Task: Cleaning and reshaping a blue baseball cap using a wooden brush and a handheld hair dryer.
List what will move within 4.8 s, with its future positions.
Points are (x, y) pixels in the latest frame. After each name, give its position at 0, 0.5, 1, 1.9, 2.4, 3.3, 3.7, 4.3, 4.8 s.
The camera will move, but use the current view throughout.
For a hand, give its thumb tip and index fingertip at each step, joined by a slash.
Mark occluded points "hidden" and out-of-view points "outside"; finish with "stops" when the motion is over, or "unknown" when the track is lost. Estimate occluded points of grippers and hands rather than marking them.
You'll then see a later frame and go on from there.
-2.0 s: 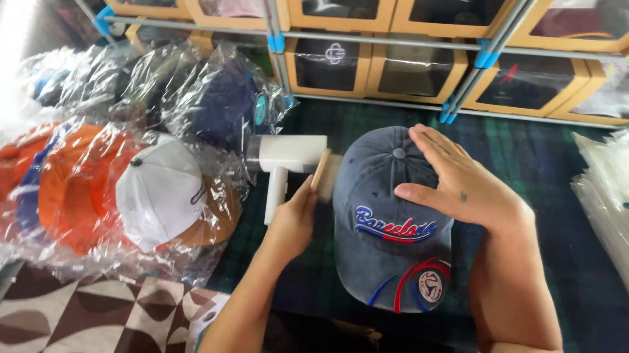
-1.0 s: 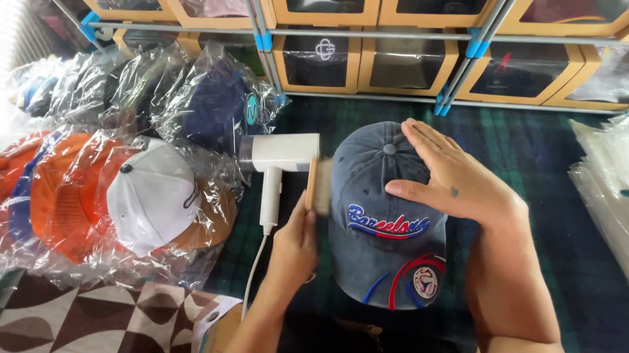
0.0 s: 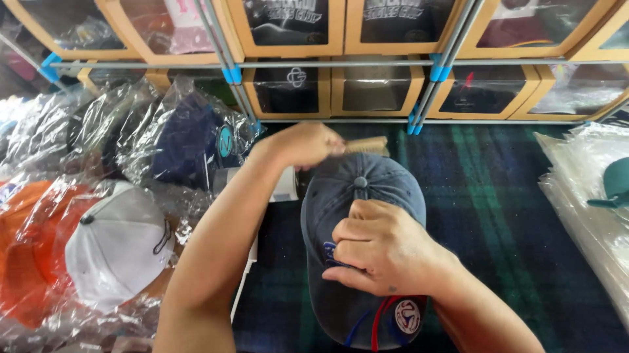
wooden brush: (362, 146) (375, 152) (386, 160) (395, 147) (385, 146) (312, 165) (261, 226) (391, 190) (431, 203)
left hand: (343, 149)/(343, 154) (358, 150)/(352, 162) (355, 155)/(370, 149) (361, 150)/(376, 132) (359, 143)/(363, 144) (291, 209)/(288, 176) (262, 269)/(236, 232) (377, 263)/(364, 251) (318, 172)/(333, 159)
right hand: (321, 274)/(351, 263) (321, 270)/(352, 260) (324, 267)/(353, 259) (323, 267)/(359, 258) (321, 268)/(352, 260) (369, 234)/(371, 191) (361, 231)/(378, 211) (396, 269)/(421, 225) (447, 231)/(437, 248)

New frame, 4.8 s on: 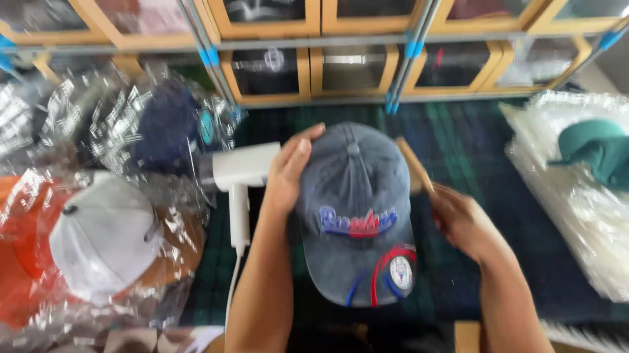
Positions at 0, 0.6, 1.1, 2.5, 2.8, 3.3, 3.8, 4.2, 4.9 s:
wooden brush: (416, 168) (386, 178) (421, 158) (355, 276) (426, 257) (398, 293) (390, 298) (357, 278) (478, 130)
left hand: (310, 142)/(323, 131) (304, 155)/(312, 137) (298, 157)/(311, 140) (309, 261)/(318, 251) (306, 264)/(333, 243) (316, 264)/(338, 253) (311, 265)/(328, 251) (333, 291)/(334, 266) (337, 282)/(338, 267)
right hand: (432, 192)/(423, 209) (422, 225)/(424, 195) (445, 200)/(448, 175) (396, 294)/(390, 269) (471, 287)/(462, 267) (432, 309)/(436, 281) (427, 311)/(420, 281) (398, 295)/(390, 261) (495, 172)/(505, 172)

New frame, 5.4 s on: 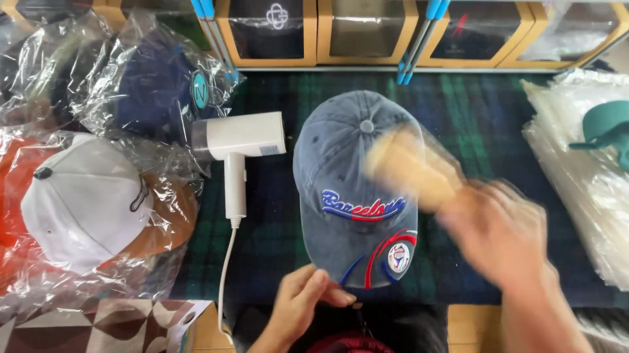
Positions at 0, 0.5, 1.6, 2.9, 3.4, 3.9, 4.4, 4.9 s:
wooden brush: (416, 169) (462, 175) (436, 129) (407, 110) (439, 157) (425, 111) (424, 112) (393, 83)
left hand: (324, 271)/(337, 290) (327, 93)/(348, 89) (306, 109)/(331, 105) (309, 110)/(333, 104) (309, 108)/(333, 105) (308, 109)/(334, 109) (312, 108)/(332, 104) (425, 165)/(413, 118)
right hand: (442, 212)/(457, 197) (472, 219)/(458, 211) (451, 169)/(440, 157) (447, 144)/(436, 134) (447, 195)/(432, 192) (458, 159)/(452, 139) (449, 157)/(436, 148) (425, 170)/(436, 133)

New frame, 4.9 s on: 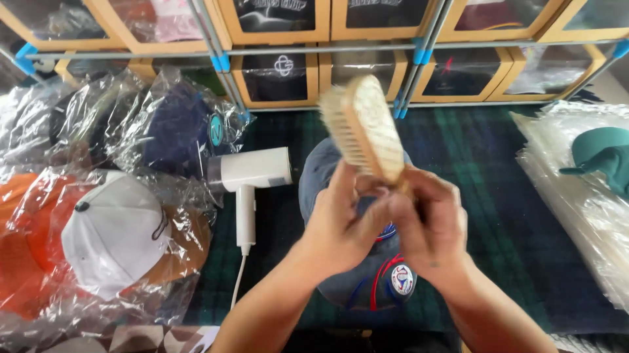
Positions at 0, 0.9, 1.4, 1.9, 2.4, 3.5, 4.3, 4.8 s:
wooden brush: (368, 132) (407, 149) (388, 131) (335, 125) (306, 140) (312, 213) (451, 111) (424, 190)
left hand: (396, 200)/(386, 160) (387, 159)/(400, 134) (385, 128)/(349, 132) (320, 131)/(321, 140) (290, 150)/(287, 142) (309, 254)/(291, 218) (255, 196)/(242, 182) (249, 191)/(240, 183)
right hand: (402, 203)/(410, 170) (321, 212)/(325, 205) (321, 212)/(323, 198) (372, 205)/(359, 185) (376, 205)/(359, 185) (376, 207)/(363, 156) (444, 144)/(460, 108) (420, 173)/(428, 153)

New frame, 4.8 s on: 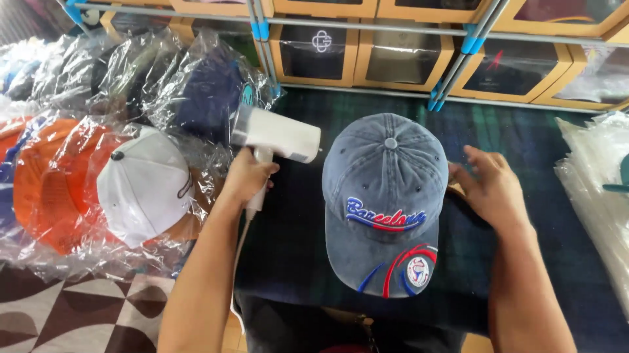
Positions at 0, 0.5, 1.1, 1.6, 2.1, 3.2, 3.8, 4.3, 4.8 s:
white handheld hair dryer: (275, 137) (373, 48) (429, 56) (432, 58) (442, 55) (381, 55) (326, 63) (282, 124) (260, 161)
left hand: (276, 165)/(268, 157) (304, 102)/(322, 79) (370, 94)/(369, 72) (367, 83)/(366, 63) (373, 81)/(369, 67) (325, 86)/(319, 84) (302, 99)/(290, 97) (283, 155)/(275, 154) (263, 198)/(231, 219)
right hand: (454, 170)/(466, 150) (399, 172)/(407, 120) (391, 171)/(407, 114) (395, 171)/(417, 106) (394, 171)/(412, 109) (394, 170)/(420, 119) (393, 179)/(417, 121) (389, 184)/(386, 121) (391, 172)/(387, 120)

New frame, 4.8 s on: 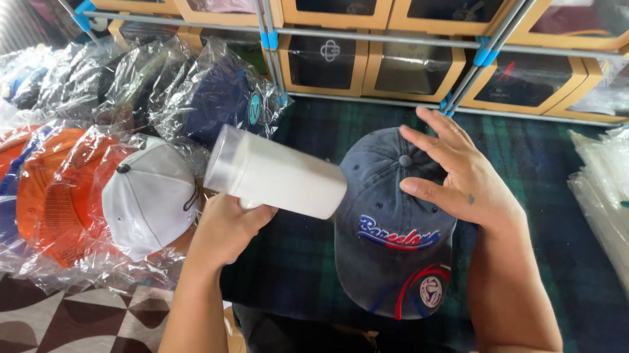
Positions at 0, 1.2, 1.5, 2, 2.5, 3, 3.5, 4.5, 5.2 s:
white handheld hair dryer: (275, 176) (282, 198) (282, 173) (281, 176) (281, 170) (325, 111) (280, 189) (418, 33) outside
left hand: (271, 207)/(238, 229) (287, 228)/(287, 247) (290, 199)/(290, 204) (289, 201)/(290, 205) (289, 196)/(286, 202) (312, 161)/(313, 111) (286, 216)/(281, 229) (426, 91)/(401, 25) (374, 241)/(362, 227)
right hand: (406, 185)/(402, 131) (393, 200)/(394, 137) (393, 201)/(391, 137) (392, 200)/(392, 137) (390, 201)/(391, 137) (391, 199)/(391, 137) (392, 201)/(393, 137) (485, 202)/(481, 97) outside

